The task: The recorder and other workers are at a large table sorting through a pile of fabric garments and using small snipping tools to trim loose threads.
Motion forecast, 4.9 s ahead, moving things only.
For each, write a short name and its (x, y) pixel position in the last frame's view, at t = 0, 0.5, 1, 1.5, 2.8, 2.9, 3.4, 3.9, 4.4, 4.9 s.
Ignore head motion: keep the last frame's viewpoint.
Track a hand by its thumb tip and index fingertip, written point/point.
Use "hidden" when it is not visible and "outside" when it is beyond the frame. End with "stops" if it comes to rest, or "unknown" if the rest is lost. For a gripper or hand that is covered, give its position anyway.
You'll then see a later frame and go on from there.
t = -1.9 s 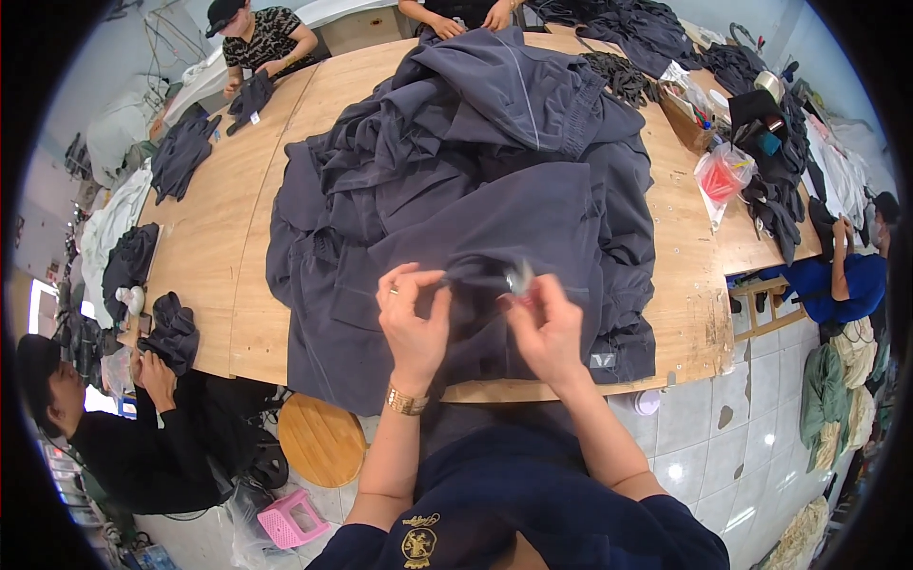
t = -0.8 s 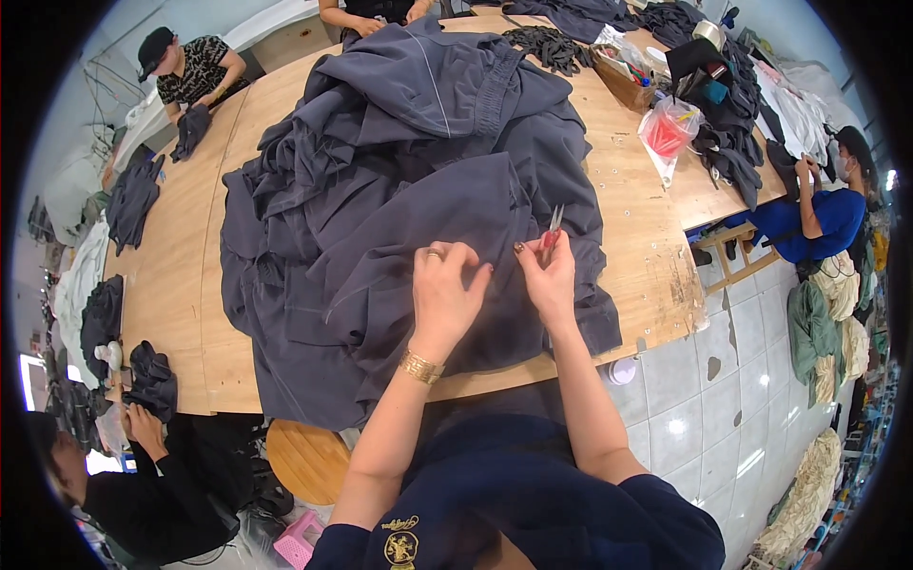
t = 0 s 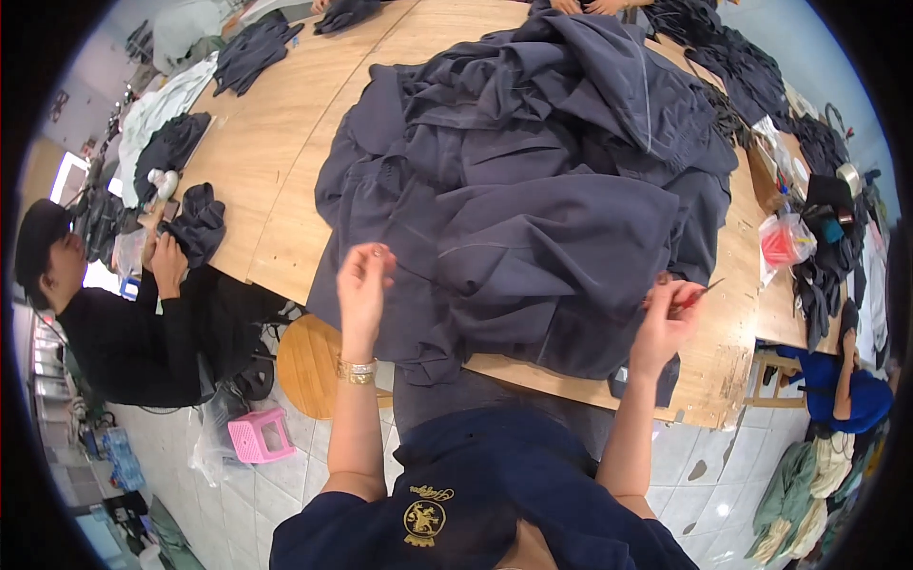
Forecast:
red-handled thread snips: (695, 296) (562, 277) (593, 280) (529, 272) (515, 289) (510, 292) (506, 290) (560, 276) (506, 284) (539, 292)
dark gray jogger pants: (549, 271) (521, 273) (533, 286) (518, 279) (529, 276) (527, 278) (524, 272) (530, 279) (487, 285) (496, 276)
left hand: (379, 249)/(389, 250) (411, 251)/(433, 234) (461, 285)/(484, 276) (438, 278)/(436, 238) (485, 275)/(483, 253) (483, 276)/(483, 254) (481, 280)/(486, 256) (518, 316)/(516, 270) (474, 381)/(476, 370) (410, 315)/(438, 321)
right hand: (660, 276)/(673, 300) (525, 281)/(556, 277) (562, 268)/(585, 278) (502, 279)/(521, 274) (505, 303)/(529, 301) (500, 305)/(526, 305) (499, 300)/(525, 301) (533, 280)/(554, 287) (468, 311)/(501, 285) (506, 305)/(536, 289)

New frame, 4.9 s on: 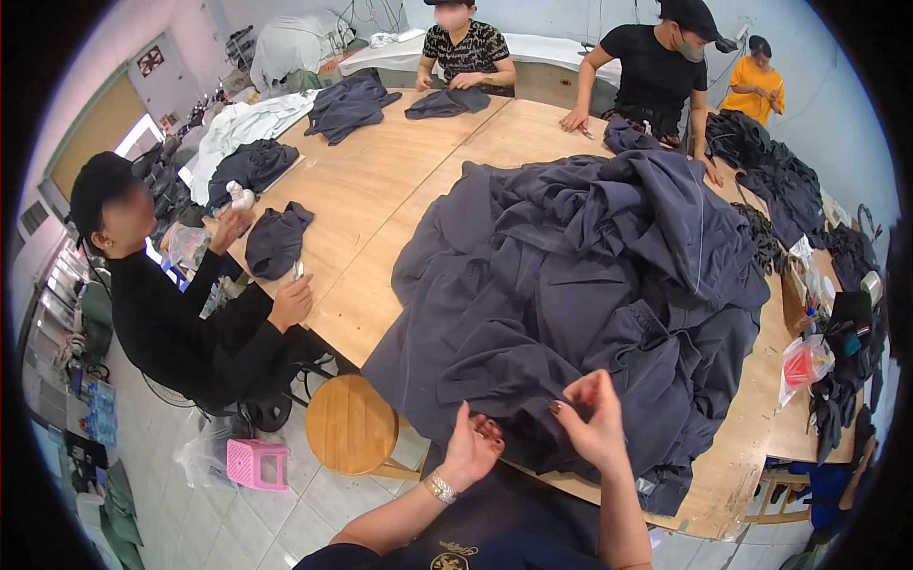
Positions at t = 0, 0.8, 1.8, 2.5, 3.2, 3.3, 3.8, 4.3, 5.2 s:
red-handled thread snips: (586, 400) (569, 414) (547, 415) (539, 412) (544, 410) (543, 409) (593, 372) (646, 404) (609, 382)
dark gray jogger pants: (549, 382) (527, 406) (530, 395) (537, 389) (537, 388) (538, 387) (510, 390) (557, 403) (505, 385)
left hand: (461, 401)/(486, 411) (412, 342)/(450, 327) (483, 381)/(492, 373) (509, 409)/(505, 389) (508, 412)/(499, 385) (509, 412)/(500, 385) (452, 414)/(442, 379) (464, 422)/(471, 426) (311, 374)/(356, 336)
right hand: (557, 407)/(585, 398) (537, 430)/(565, 416) (522, 425)/(540, 422) (530, 423)/(550, 416) (538, 418)/(560, 415) (539, 419)/(559, 415) (590, 368)/(588, 378) (616, 405)/(632, 408) (580, 381)/(596, 387)

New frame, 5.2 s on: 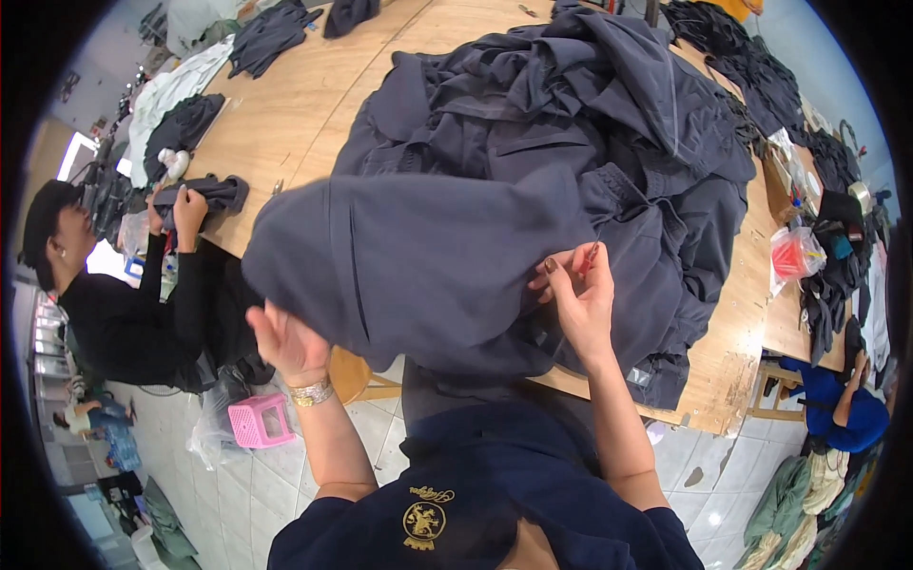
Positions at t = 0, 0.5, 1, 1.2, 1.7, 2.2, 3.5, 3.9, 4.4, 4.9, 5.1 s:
red-handled thread snips: (588, 262) (525, 291) (551, 261) (547, 249) (589, 269) (594, 264) (539, 274) (534, 281) (549, 275) (548, 275) (581, 278)
dark gray jogger pants: (464, 278) (475, 286) (517, 274) (517, 276) (515, 247) (521, 257) (522, 255) (521, 255) (521, 252) (524, 251) (530, 253)
left hand: (248, 315)/(290, 257) (341, 226)/(407, 203) (429, 228)/(463, 265) (369, 225)/(420, 238) (441, 263)/(494, 268) (480, 242)/(517, 241) (494, 255)/(513, 241) (484, 249)/(510, 243) (486, 248)/(513, 238) (494, 251)/(510, 239) (507, 254)/(516, 244)
right hand: (553, 263)/(573, 269) (477, 314)/(512, 297) (511, 311)/(531, 283) (506, 299)/(532, 269) (536, 278)/(568, 268) (547, 265)/(576, 270) (527, 284)/(556, 286) (530, 291)/(555, 292) (534, 287)/(558, 290) (540, 280)/(559, 284) (547, 276)/(554, 278)

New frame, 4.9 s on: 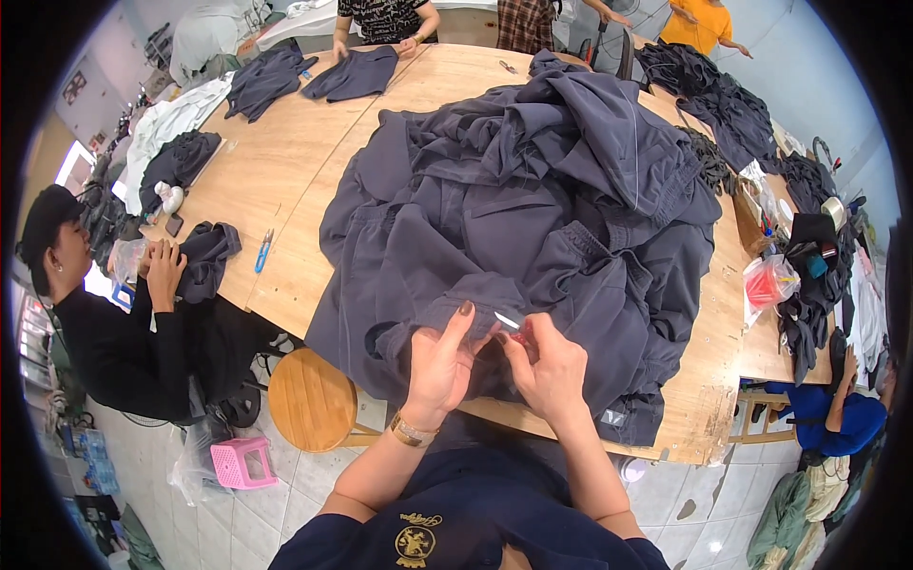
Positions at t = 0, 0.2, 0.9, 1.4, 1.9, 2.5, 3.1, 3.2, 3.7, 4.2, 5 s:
red-handled thread snips: (515, 329) (546, 330) (559, 322) (535, 320) (561, 321) (521, 327) (520, 327) (520, 327) (520, 329) (525, 328) (518, 330)
left hand: (464, 309)/(480, 297) (477, 311)/(486, 301) (479, 310)/(491, 307) (500, 322)/(504, 314) (481, 306)/(498, 298) (474, 307)/(490, 298) stops
right hand: (508, 334)/(526, 337) (515, 329)/(521, 331) (529, 327)/(526, 328) (517, 329)/(526, 326) (531, 327)/(530, 329) (509, 333)/(532, 334) stops

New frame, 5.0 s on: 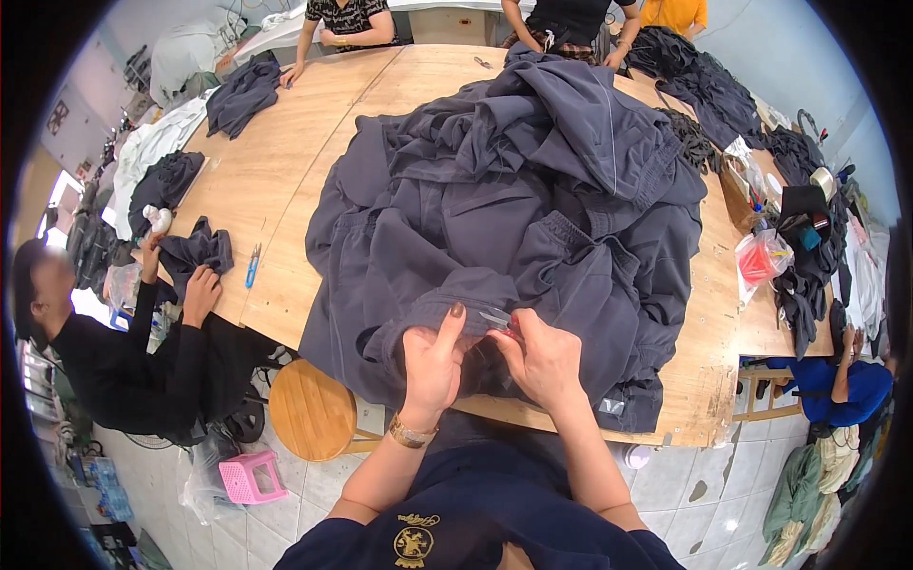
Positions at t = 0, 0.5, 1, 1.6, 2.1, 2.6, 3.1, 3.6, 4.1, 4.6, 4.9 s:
red-handled thread snips: (504, 326) (537, 315) (529, 314) (544, 307) (509, 327) (509, 325) (523, 321) (531, 321) (535, 326) (543, 360) (519, 330)
left hand: (455, 308)/(473, 300) (464, 311)/(478, 300) (489, 328)/(483, 313) (475, 314)/(480, 296) (458, 302)/(476, 292) (463, 307)/(468, 290) (465, 304)/(477, 289) (474, 319)/(491, 306) (461, 311)/(484, 307) (467, 313)/(481, 303) (448, 306)/(469, 300)
right hand: (492, 334)/(516, 326) (510, 319)/(514, 320) (509, 321)/(505, 321) (519, 313)/(514, 318) (499, 333)/(518, 335) (499, 333)/(521, 333) (508, 331)/(525, 333) (509, 325)/(517, 335) (509, 330)/(521, 338) (513, 366)/(518, 367) (507, 348)/(520, 345)

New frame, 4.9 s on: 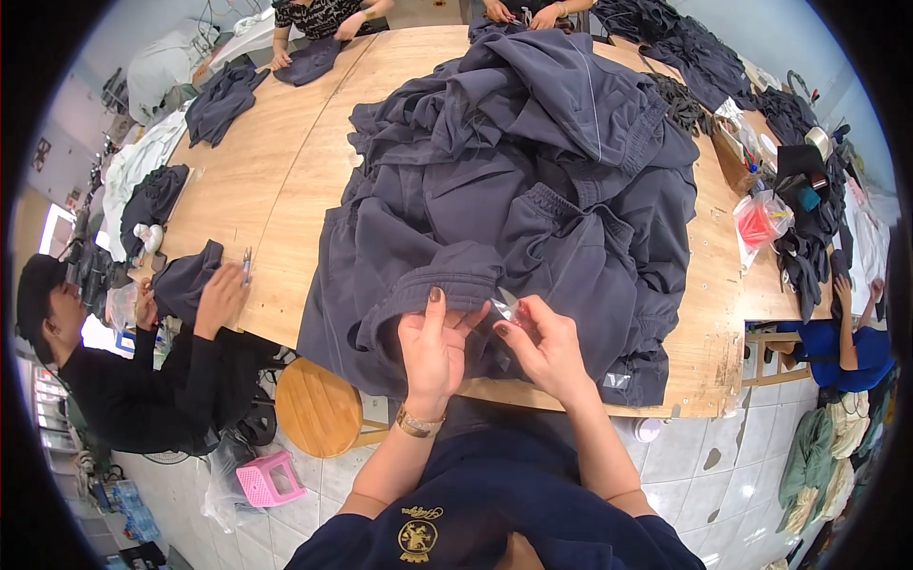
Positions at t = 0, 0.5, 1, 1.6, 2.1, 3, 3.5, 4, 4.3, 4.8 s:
red-handled thread snips: (511, 309) (495, 312) (497, 315) (498, 315) (522, 310) (558, 290) (492, 371) (549, 301) (558, 282) (541, 291)
left hand: (434, 290)/(456, 282) (436, 292)/(459, 285) (434, 290)/(457, 282) (437, 292)/(460, 286) (459, 300)/(472, 287) (435, 292)/(456, 286) (444, 288)/(455, 283) (428, 283)/(448, 278) (421, 287)/(443, 283) (435, 293)/(458, 289)
right hand: (499, 329)/(513, 324) (489, 324)/(512, 318) (490, 326)/(515, 323) (489, 326)/(512, 322) (494, 313)/(523, 294) (514, 296)/(538, 288) (479, 370)/(491, 363) (508, 306)/(537, 296) (516, 306)/(537, 294) (516, 297)/(535, 300)

